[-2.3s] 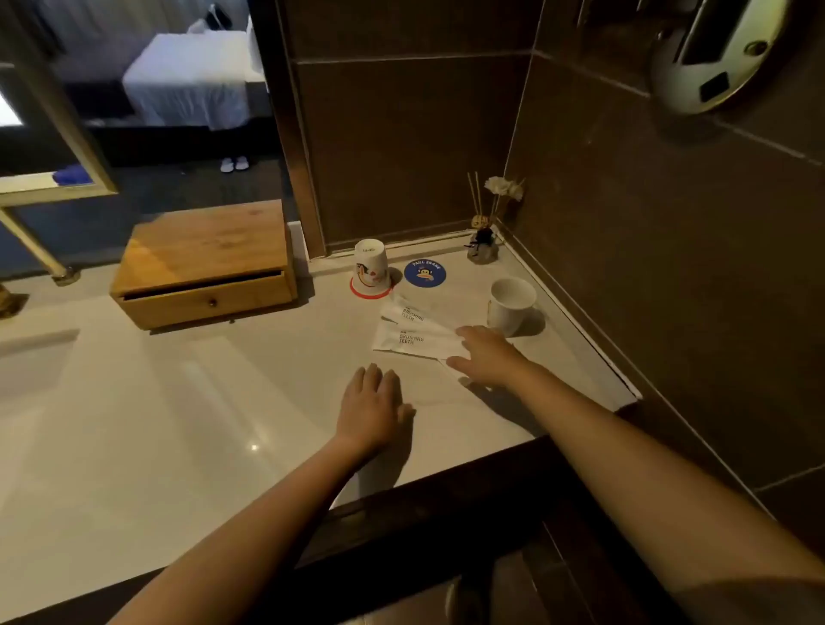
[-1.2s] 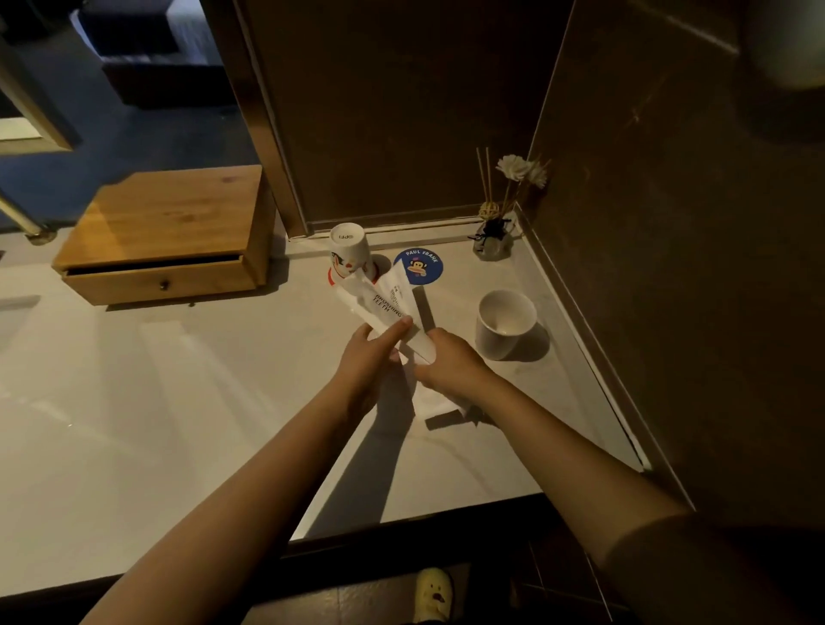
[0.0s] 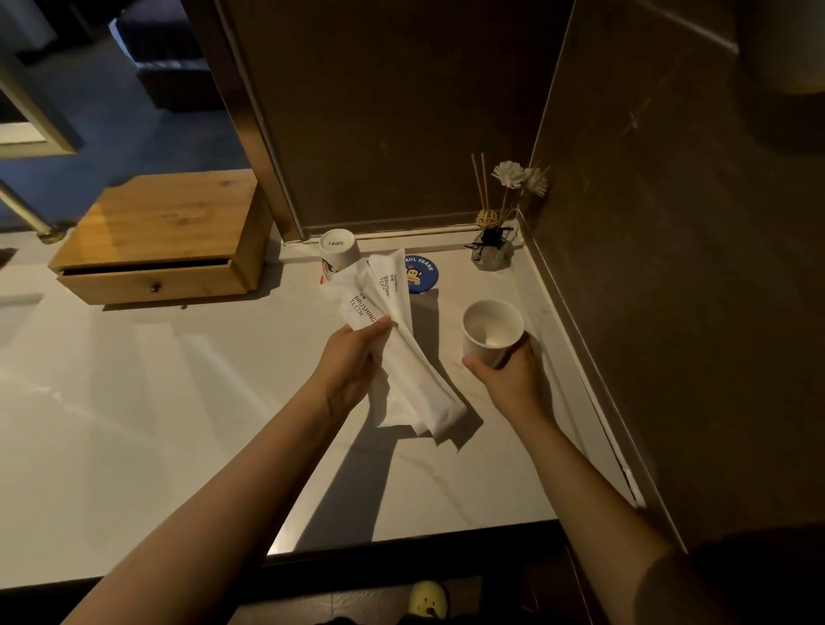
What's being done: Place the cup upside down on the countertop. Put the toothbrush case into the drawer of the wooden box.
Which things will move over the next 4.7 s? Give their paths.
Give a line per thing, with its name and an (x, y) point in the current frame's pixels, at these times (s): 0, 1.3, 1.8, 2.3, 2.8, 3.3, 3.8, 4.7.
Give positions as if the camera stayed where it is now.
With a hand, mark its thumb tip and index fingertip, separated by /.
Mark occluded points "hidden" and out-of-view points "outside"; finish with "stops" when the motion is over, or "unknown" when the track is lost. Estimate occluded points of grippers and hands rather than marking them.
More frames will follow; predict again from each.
plain white cup: (491, 334) (410, 264) stops
white toothbrush packet: (397, 357) (322, 320) (307, 317) (299, 325) (303, 349) (253, 389) (124, 412) (42, 383)
left hand: (394, 323)/(385, 312) (312, 288)/(309, 277) (298, 286)/(294, 275) (289, 293)/(282, 281) (285, 320)/(279, 311) (233, 357)/(226, 351) (98, 381)/(98, 381) (20, 349)/(23, 340)
right hand: (462, 355)/(503, 330) (405, 265)/(418, 224) (395, 276)/(429, 245) (397, 279)/(425, 246) (409, 294)/(434, 263) (345, 343)/(354, 320) (192, 331)/(210, 312) (145, 304)/(127, 312)

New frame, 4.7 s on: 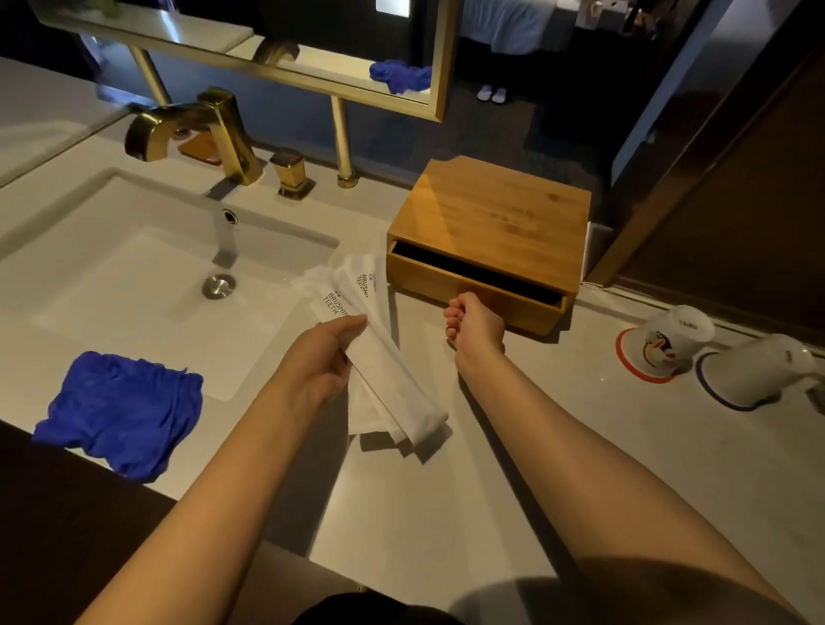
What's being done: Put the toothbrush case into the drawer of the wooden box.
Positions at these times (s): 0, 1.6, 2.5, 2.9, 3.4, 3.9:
white toothbrush packet: (375, 360) (350, 332) (386, 314) (400, 279) (451, 312) (458, 319)
white toothbrush packet: hidden hidden hidden (381, 313) (320, 288) (341, 285)
white toothbrush packet: hidden hidden (386, 365) (395, 366) (309, 235) (331, 238)
wooden box drawer: (473, 292) (457, 359) (448, 364) stops
left hand: (373, 321)/(369, 308) (344, 292)/(342, 291) (367, 275)/(379, 275) (380, 274)/(386, 268) (302, 253)/(301, 246) (322, 257)/(321, 247)
right hand: (457, 303)/(446, 309) (465, 411)/(460, 411) (412, 328)/(420, 314) (427, 303)/(431, 283) (476, 327)/(472, 306) (472, 309)/(470, 305)

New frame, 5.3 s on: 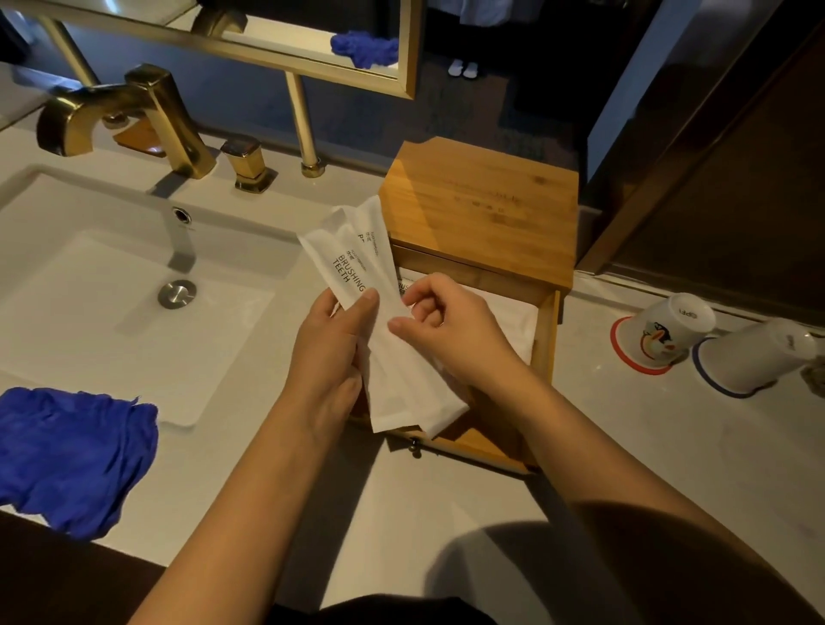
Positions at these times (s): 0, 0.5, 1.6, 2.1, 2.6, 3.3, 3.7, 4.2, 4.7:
white toothbrush packet: (391, 330) (427, 312) (434, 367) (420, 378) stops
white toothbrush packet: (388, 361) (352, 330) (308, 315) (379, 316) (435, 353) (419, 396) (418, 395) (413, 402) (409, 408)
wooden box drawer: (445, 380) (445, 380) (445, 380) (445, 380) (445, 380) (438, 376) (436, 376) (428, 382) (427, 386)
left hand: (375, 290)/(371, 271) (342, 308)/(339, 282) (301, 310)/(286, 280) (376, 312)/(367, 282) (341, 318)/(351, 296) (331, 327)/(349, 305) (335, 325)/(356, 305) (331, 325)/(352, 303) (335, 324)/(357, 310)
right hand: (387, 318)/(397, 299) (436, 298)/(429, 291) (436, 351)/(434, 348) (382, 316)/(387, 315) (446, 344)/(439, 343) (441, 382)/(432, 366) (444, 382)/(424, 379) (416, 376)/(404, 374) (436, 397)/(415, 400)

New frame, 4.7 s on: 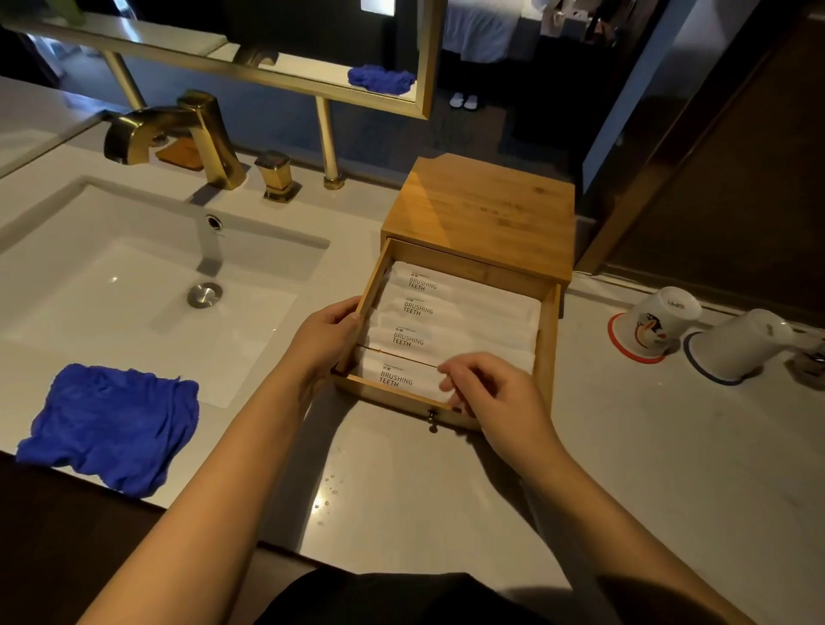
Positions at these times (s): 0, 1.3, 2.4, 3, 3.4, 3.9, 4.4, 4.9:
white toothbrush packet: (428, 384) (458, 347) (458, 347) (458, 347) hidden hidden hidden hidden
wooden box drawer: (449, 352) (459, 347) (459, 321) (472, 289) (476, 276) (475, 279) (484, 279) (473, 271)
left hand: (362, 309)/(382, 296) (445, 227)/(442, 199) (437, 230)/(445, 206) (436, 229)/(437, 199) (435, 230)/(436, 200) (435, 231)/(438, 201) (435, 232)/(427, 202) (336, 331)/(330, 316)
right hand: (454, 366)/(436, 370) (436, 389)/(423, 397) (438, 352)/(425, 358) (459, 297)/(448, 305) (464, 275)/(455, 282) (463, 278)/(453, 284) (467, 271)/(461, 290) (394, 347)/(400, 336)

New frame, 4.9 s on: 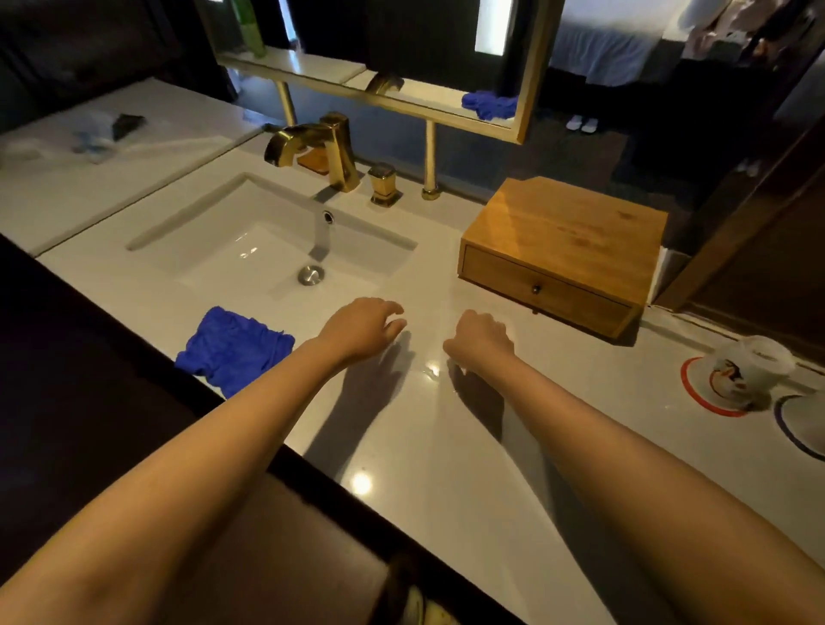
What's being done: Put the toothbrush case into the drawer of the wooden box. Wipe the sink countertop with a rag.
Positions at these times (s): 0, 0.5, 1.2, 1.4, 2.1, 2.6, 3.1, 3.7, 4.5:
blue rag: (233, 349) (233, 349) (230, 354) (237, 353) (330, 364) (419, 383) (480, 425) (487, 397) (449, 321)
left hand: (402, 319)/(400, 306) (240, 403)/(245, 405) (204, 353)/(220, 313) (217, 350)/(233, 319) (309, 344)/(322, 326) (392, 366)/(406, 339) (321, 361)/(324, 336) (285, 362)/(274, 335) (289, 360)/(276, 334)
right hand: (449, 343)/(457, 335) (313, 386)/(318, 373) (216, 359)/(243, 330) (233, 352)/(243, 336) (319, 355)/(328, 332) (431, 374)/(427, 352) (473, 428)/(494, 398) (455, 374)/(498, 352) (421, 299)/(460, 287)

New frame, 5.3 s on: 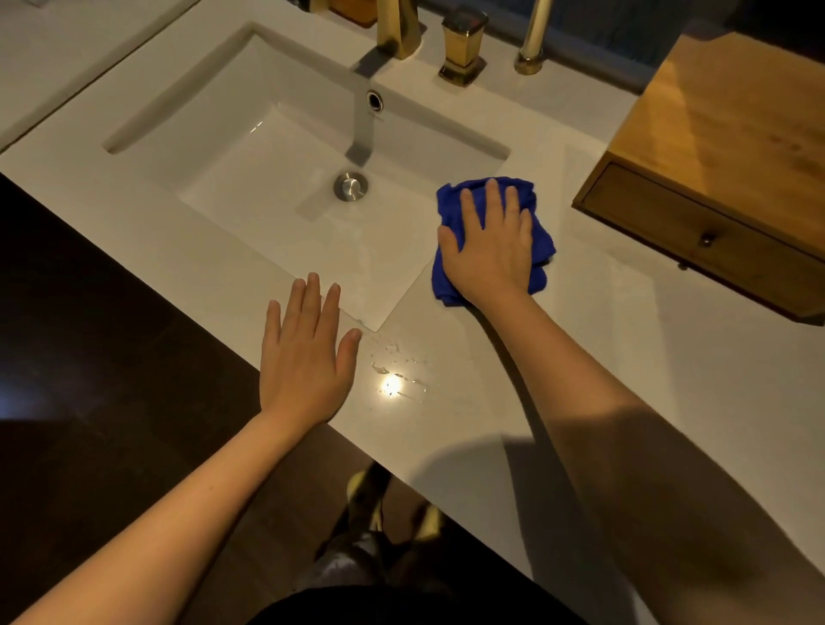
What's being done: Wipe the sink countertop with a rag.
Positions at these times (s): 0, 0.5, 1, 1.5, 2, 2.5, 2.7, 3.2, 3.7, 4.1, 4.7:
blue rag: (491, 241) (517, 309) (588, 353) (555, 429) (481, 354) (391, 360) (395, 408) (497, 499) (383, 422) (338, 379) (275, 318)
left hand: (355, 326)/(332, 282) (354, 328)/(329, 283) (352, 330)/(330, 286) (355, 334)/(331, 285) (293, 299)/(295, 251) (262, 284)/(258, 238) (260, 283)/(258, 238) (261, 285)/(258, 241) (262, 285)/(261, 238) (261, 283)/(261, 237) (199, 267)/(193, 225)
right hand: (447, 226)/(471, 187) (484, 328)/(464, 282) (544, 347)/(552, 300) (525, 389)/(580, 381) (444, 316)/(503, 303) (347, 351)/(364, 306) (359, 413)/(362, 364) (457, 464)/(503, 431) (349, 389)/(406, 386) (297, 351)/(355, 335) (228, 305)/(253, 263)

